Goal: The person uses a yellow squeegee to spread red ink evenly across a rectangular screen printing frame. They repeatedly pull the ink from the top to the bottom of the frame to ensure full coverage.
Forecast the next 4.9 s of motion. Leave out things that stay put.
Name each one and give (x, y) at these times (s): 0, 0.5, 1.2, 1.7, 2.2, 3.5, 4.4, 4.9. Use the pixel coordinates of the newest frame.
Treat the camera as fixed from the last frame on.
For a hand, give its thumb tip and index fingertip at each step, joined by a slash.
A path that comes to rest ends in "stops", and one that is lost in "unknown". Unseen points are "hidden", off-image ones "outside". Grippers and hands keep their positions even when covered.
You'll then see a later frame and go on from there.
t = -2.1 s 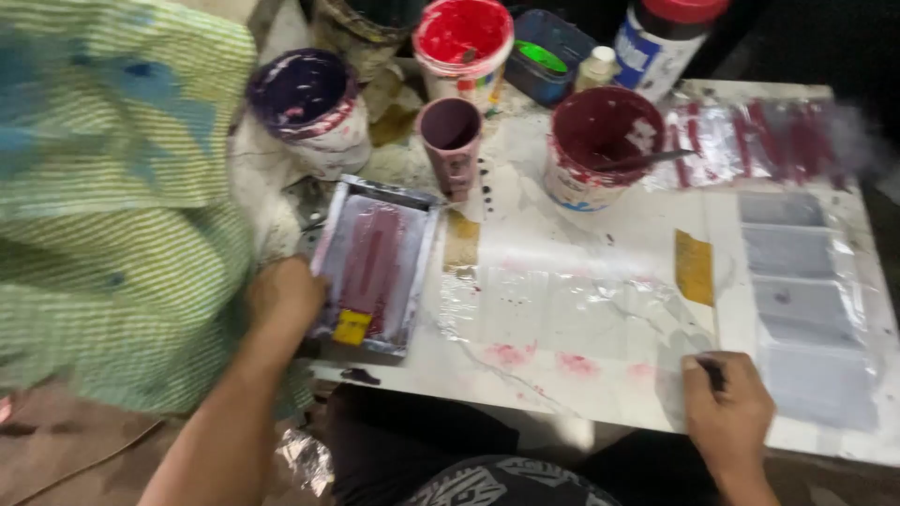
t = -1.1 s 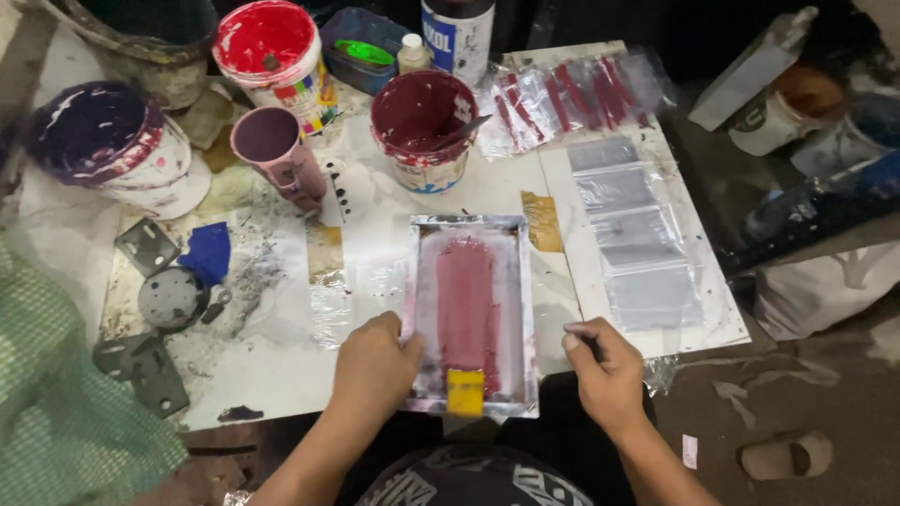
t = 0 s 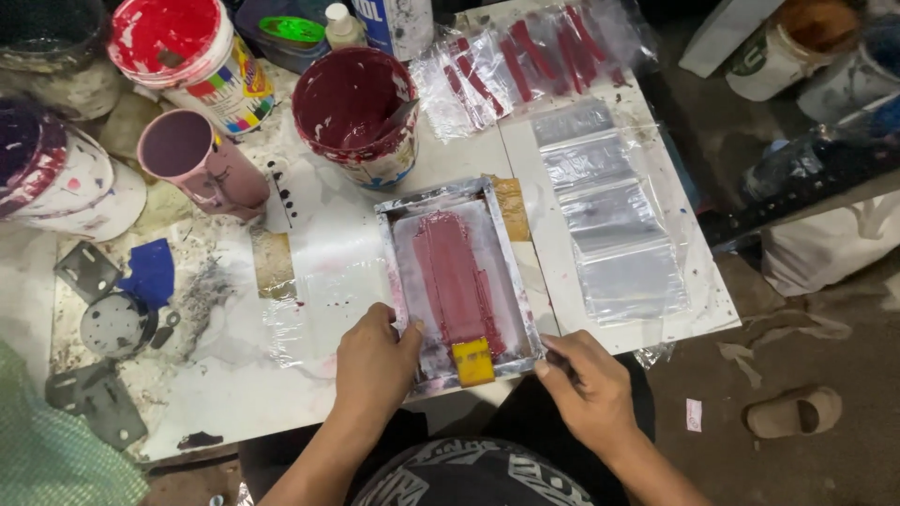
rectangular metal screen printing frame: (458, 285) (476, 280) (485, 277) (485, 274) (487, 272) (481, 273) (485, 276) (490, 269)
yellow squeegee: (472, 361) (494, 356) (505, 354) (502, 353) (503, 350) (495, 352) (501, 354) (508, 351)
left hand: (414, 324)/(397, 326) (436, 321)/(419, 324) (441, 331)/(431, 309) (439, 331)/(431, 309) (440, 342)/(430, 306) (436, 343)/(434, 315) (438, 344)/(431, 309) (437, 358)/(424, 341)
right hand: (540, 364)/(542, 336) (556, 356)/(560, 327) (563, 349)/(569, 320) (561, 348)/(568, 321) (562, 348)/(569, 321) (553, 353)/(558, 324) (552, 337)/(567, 317) (561, 329)/(573, 311)

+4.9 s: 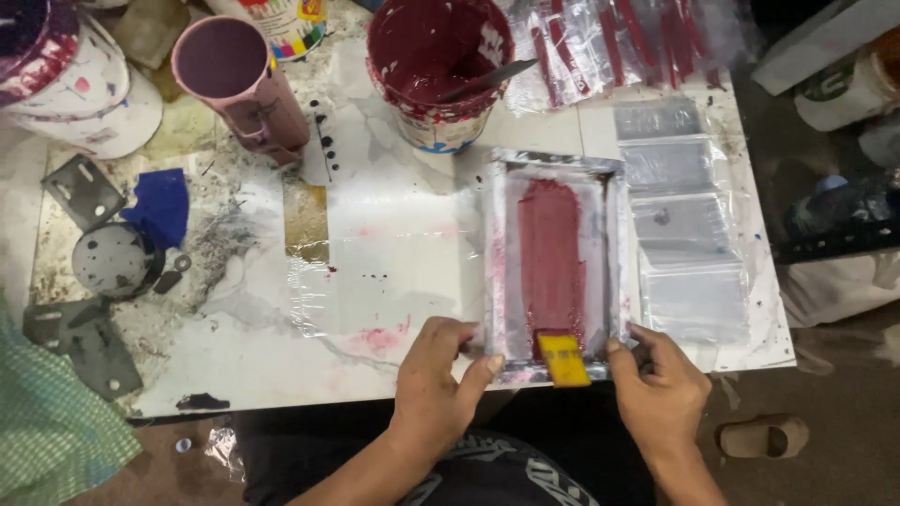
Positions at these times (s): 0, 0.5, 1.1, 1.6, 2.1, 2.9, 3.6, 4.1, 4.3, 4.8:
left hand: (493, 358)/(476, 336) (488, 392)/(486, 365) (486, 394)/(484, 355) stops

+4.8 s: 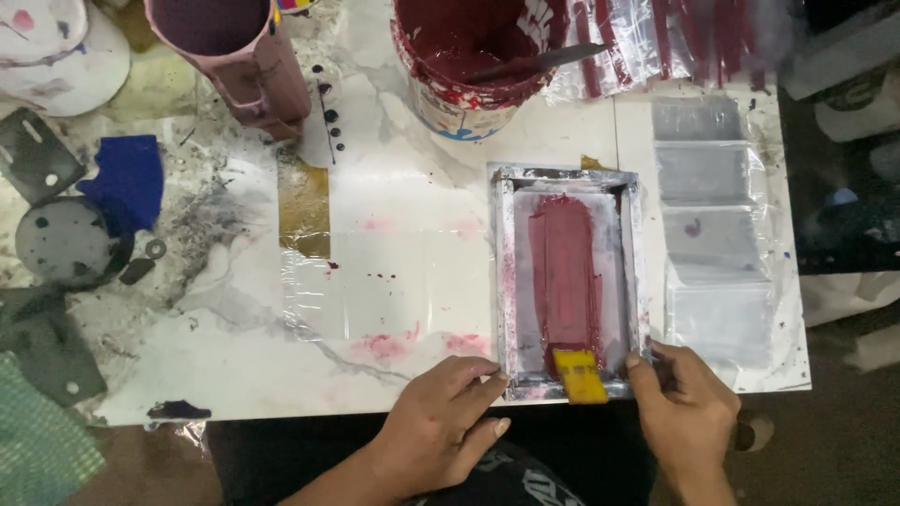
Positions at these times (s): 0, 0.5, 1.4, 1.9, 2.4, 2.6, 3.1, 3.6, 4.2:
long ink-stained spatula: (539, 62) (539, 62) (539, 62) (539, 62) (539, 62) (539, 62) (539, 62) (516, 26) (621, 13)
left hand: (505, 419)/(506, 379) (504, 419)/(505, 379) (505, 416)/(504, 377) (526, 367)/(509, 309) (527, 352)/(508, 325) (524, 348)/(510, 318) (504, 344)/(509, 327) (503, 355)/(513, 320) (505, 356)/(511, 320)
right hand: (636, 360)/(644, 354) (635, 360)/(648, 353) (635, 361)/(646, 352) (635, 358)/(644, 353) (632, 355)/(645, 344) (630, 355)/(645, 344) (589, 96)/(654, 2) (548, 22)/(553, 46) (706, 9)/(677, 12)

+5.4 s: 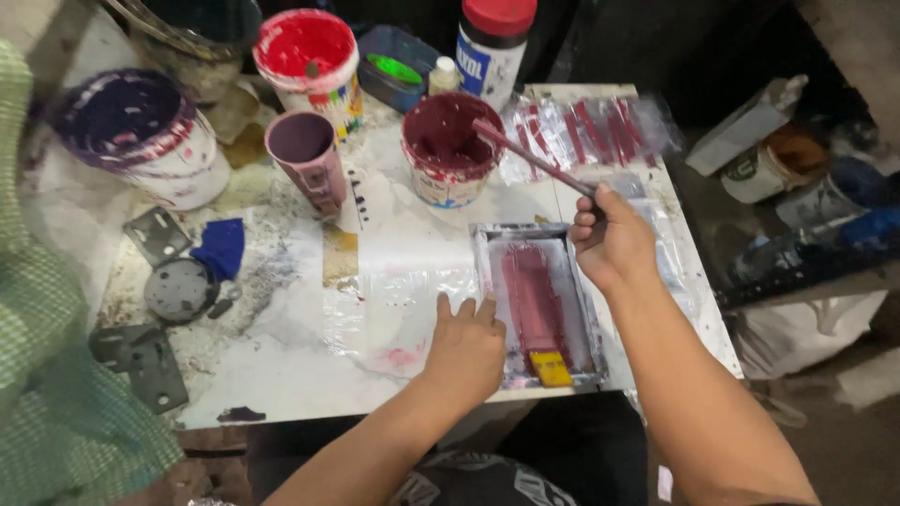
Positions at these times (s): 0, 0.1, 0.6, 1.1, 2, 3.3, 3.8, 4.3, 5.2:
yellow squeegee: (550, 368) (550, 368) (550, 368) (550, 368) (550, 368) (552, 358) (540, 361) (544, 364) (531, 255)
long ink-stained spatula: (543, 164) (559, 174) (592, 288) (594, 280) (482, 157) (490, 155) stops
left hand: (496, 345)/(495, 335) (492, 344)/(493, 334) (491, 350)/(491, 338) (490, 352)/(492, 336) (492, 348)/(495, 334) (518, 383)/(497, 329) stops
right hand: (597, 186)/(597, 193) (620, 201)/(616, 208) (652, 304)/(649, 306) (657, 302)/(648, 301) (502, 156)/(502, 147) (559, 360)/(566, 360) (552, 362)/(562, 372) (554, 366)/(561, 370) (542, 257)/(536, 250)

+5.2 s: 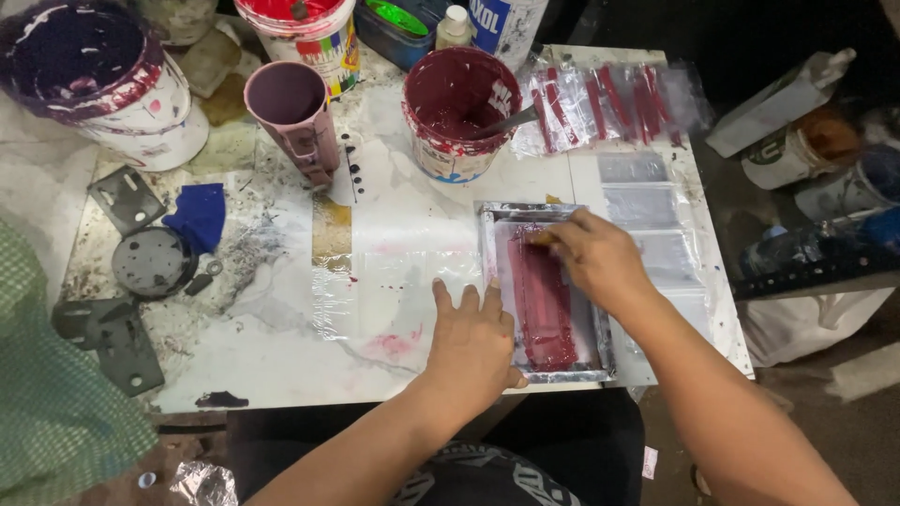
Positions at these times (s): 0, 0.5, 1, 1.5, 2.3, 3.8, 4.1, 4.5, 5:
yellow squeegee: (541, 239) (544, 235) (545, 219) (535, 228) (554, 298) (558, 280) (538, 227) (540, 232) (533, 241)
right hand: (553, 243)/(548, 234) (552, 236)/(550, 227) (559, 223)/(553, 212) (545, 231)/(542, 225) (561, 302)/(559, 295) (565, 290)/(567, 276) (550, 231)/(546, 220) (552, 234)/(548, 228) (545, 245)/(541, 241)

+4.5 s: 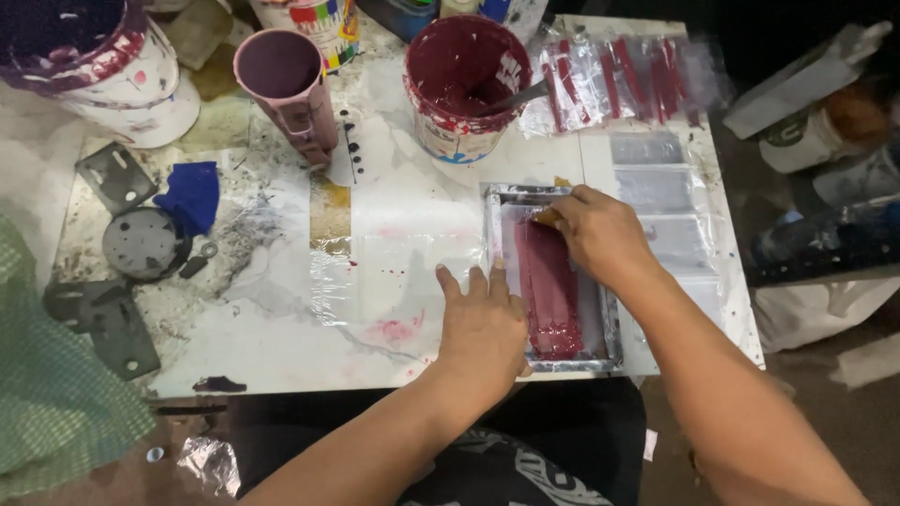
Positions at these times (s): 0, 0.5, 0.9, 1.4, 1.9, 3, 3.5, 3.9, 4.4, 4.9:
yellow squeegee: (547, 216) (539, 226) (551, 340) (555, 210) (541, 222) (548, 290) (549, 264) (542, 261) (555, 346) (563, 355)
right hand: (559, 218)/(555, 212) (552, 230)/(548, 226) (569, 343)/(561, 341) (565, 215)/(563, 206) (549, 227)/(549, 221) (563, 296)/(555, 292) (559, 269)/(558, 262) (554, 265)/(553, 265) (566, 361)/(564, 357) (615, 329)/(631, 319)

